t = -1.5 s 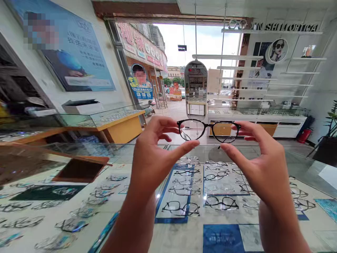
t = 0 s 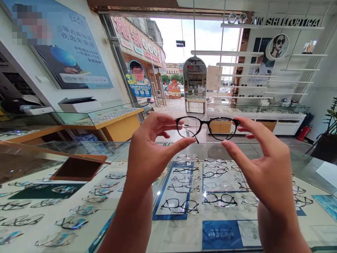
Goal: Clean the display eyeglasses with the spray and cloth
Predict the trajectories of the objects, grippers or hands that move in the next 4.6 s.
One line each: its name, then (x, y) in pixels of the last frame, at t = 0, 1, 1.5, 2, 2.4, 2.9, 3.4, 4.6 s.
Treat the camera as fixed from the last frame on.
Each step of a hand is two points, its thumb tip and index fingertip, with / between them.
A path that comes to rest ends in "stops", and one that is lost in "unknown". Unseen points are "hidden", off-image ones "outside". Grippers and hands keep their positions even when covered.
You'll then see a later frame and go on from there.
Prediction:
black round-framed eyeglasses: (207, 126) (210, 129) (210, 128) (210, 128) (210, 128) (210, 126) (207, 119) (208, 122)
left hand: (198, 138)/(175, 125) (209, 140)/(182, 128) (209, 140)/(182, 128) (205, 139)/(178, 126) (202, 139)/(181, 126) (202, 136)/(181, 120) (200, 130)/(174, 107) (204, 130)/(181, 107)
right hand: (226, 140)/(230, 116) (224, 139)/(229, 118) (224, 138)/(229, 118) (225, 139)/(230, 119) (227, 138)/(231, 119) (226, 140)/(231, 117) (224, 133)/(232, 109) (240, 120)/(234, 117)

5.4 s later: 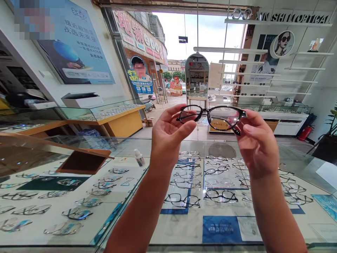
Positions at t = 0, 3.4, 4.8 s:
shallow drawer with brochures: hidden outside (206, 243)
left hand: (194, 122)/(187, 105) outside (176, 240)/(174, 250)
right hand: (241, 124)/(231, 111) (292, 208)/(289, 206) (288, 201)/(290, 203)

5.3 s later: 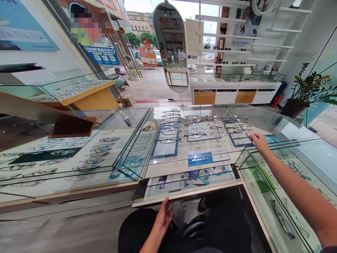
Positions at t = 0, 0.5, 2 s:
shallow drawer with brochures: (189, 184) (195, 188) (195, 188)
left hand: (169, 195)/(169, 200) (185, 218)/(181, 219) (239, 111)/(236, 112)

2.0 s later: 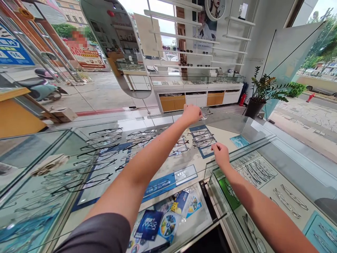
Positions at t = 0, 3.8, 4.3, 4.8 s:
thin metal-framed eyeglasses: (200, 115) hidden (199, 132) (199, 133)
right hand: (212, 145)/(214, 152) (223, 148)/(226, 149) stops

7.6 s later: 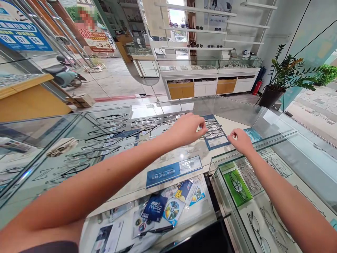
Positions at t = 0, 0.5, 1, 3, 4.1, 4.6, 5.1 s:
left hand: (207, 132)/(201, 134) (211, 130)/(206, 127) (207, 128)/(207, 127) unknown
right hand: (229, 136)/(232, 138) (228, 136)/(232, 138) (228, 136)/(232, 138) (230, 139)/(232, 141) (230, 138)/(232, 141) (230, 137)/(232, 139) (238, 129)/(239, 133)

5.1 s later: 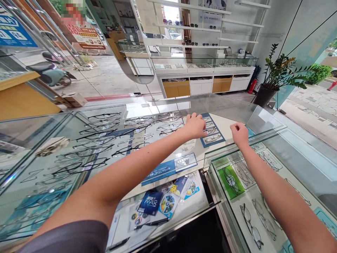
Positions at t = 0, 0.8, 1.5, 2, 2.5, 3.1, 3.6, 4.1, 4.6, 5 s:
thin gold-brown eyeglasses: (205, 131) (184, 199) (205, 146) (218, 146) stops
bunch of brown and clear eyeglasses: (172, 136) (172, 136) (172, 136) (172, 136) (172, 136) (172, 136) (176, 134) (179, 133) (190, 194) (179, 156)
left hand: (205, 134)/(203, 131) (178, 206)/(174, 206) (204, 148)/(203, 150) (220, 149)/(218, 150) (197, 160)/(197, 161) (122, 217)/(116, 223) (176, 138)/(175, 134) (180, 137)/(177, 137) (187, 199)/(185, 201) (180, 161)/(181, 160)
right hand: (232, 126)/(233, 130) (231, 129)/(233, 128) (234, 128)/(235, 127) (235, 127)/(239, 130) (236, 130)/(239, 128) (233, 126)/(236, 125) stops

